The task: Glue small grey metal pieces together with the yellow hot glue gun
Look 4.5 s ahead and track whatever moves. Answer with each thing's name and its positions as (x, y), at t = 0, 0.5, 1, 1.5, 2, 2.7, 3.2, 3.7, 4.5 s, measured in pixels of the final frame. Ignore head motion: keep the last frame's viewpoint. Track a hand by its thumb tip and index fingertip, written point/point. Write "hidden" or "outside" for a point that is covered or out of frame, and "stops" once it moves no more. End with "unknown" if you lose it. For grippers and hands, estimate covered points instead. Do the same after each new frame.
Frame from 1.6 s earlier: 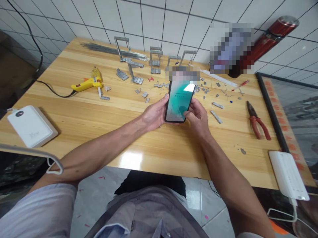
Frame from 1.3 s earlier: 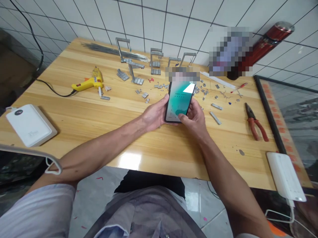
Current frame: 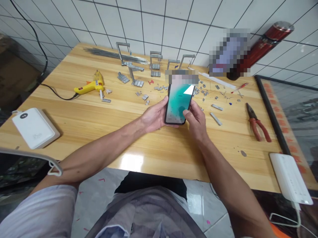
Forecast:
right hand: (182, 109)/(179, 99) (181, 110)/(178, 103) (174, 113)/(178, 100) (172, 116)/(178, 100) (179, 111)/(185, 93) (179, 112)/(184, 98) (190, 105)/(185, 100) (188, 106)/(183, 98) (190, 105)/(182, 101)

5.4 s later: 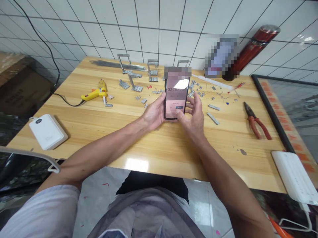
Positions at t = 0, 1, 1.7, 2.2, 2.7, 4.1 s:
black smartphone: (177, 96) (196, 88) (197, 90) (198, 92) stops
left hand: (164, 93)/(181, 93) (184, 85)/(198, 85) (185, 87)/(201, 90) (185, 89)/(200, 90) (186, 91)/(201, 91) (188, 90)/(201, 88)
right hand: (174, 111)/(191, 91) (189, 104)/(206, 89) (205, 99)/(201, 93) (196, 107)/(204, 92) (202, 105)/(202, 93) (179, 113)/(208, 94)

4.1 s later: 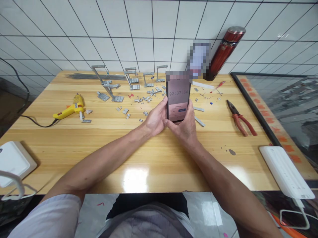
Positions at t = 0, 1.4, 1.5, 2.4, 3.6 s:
right hand: (162, 119)/(188, 97) (186, 108)/(181, 100) (184, 109)/(180, 99) (184, 108)/(182, 98) (164, 119)/(185, 96)

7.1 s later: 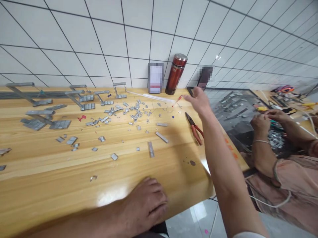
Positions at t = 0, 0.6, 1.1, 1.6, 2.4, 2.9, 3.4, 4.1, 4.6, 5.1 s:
left hand: (169, 206)/(165, 210) (165, 203)/(168, 208) (166, 202)/(167, 207) (166, 202)/(166, 204) (125, 188)/(102, 210) (130, 193)/(110, 211) (132, 194)/(116, 207) (132, 194)/(116, 208) (130, 195)/(115, 207) (130, 196)/(115, 208)
right hand: (183, 97)/(189, 90) (147, 138)/(144, 125) (145, 143)/(141, 133) (149, 134)/(160, 147) (157, 126)/(159, 132) (152, 130)/(152, 133) stops

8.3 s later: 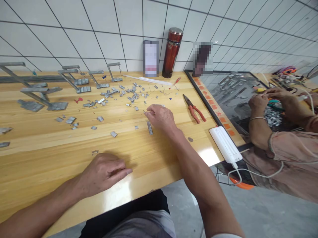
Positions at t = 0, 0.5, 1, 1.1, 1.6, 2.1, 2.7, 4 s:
left hand: (130, 165)/(114, 177) (128, 164)/(121, 174) (121, 162)/(121, 173) (122, 164)/(123, 174) (121, 164)/(122, 174) (120, 165)/(120, 176) (119, 165)/(121, 175) (136, 165)/(120, 171)
right hand: (148, 113)/(146, 112) (143, 113)/(144, 115) (142, 117)/(142, 121) (141, 117)/(142, 122) (141, 119)/(142, 122) (142, 119)/(143, 122) (142, 119)/(143, 122) (152, 112)/(153, 113)

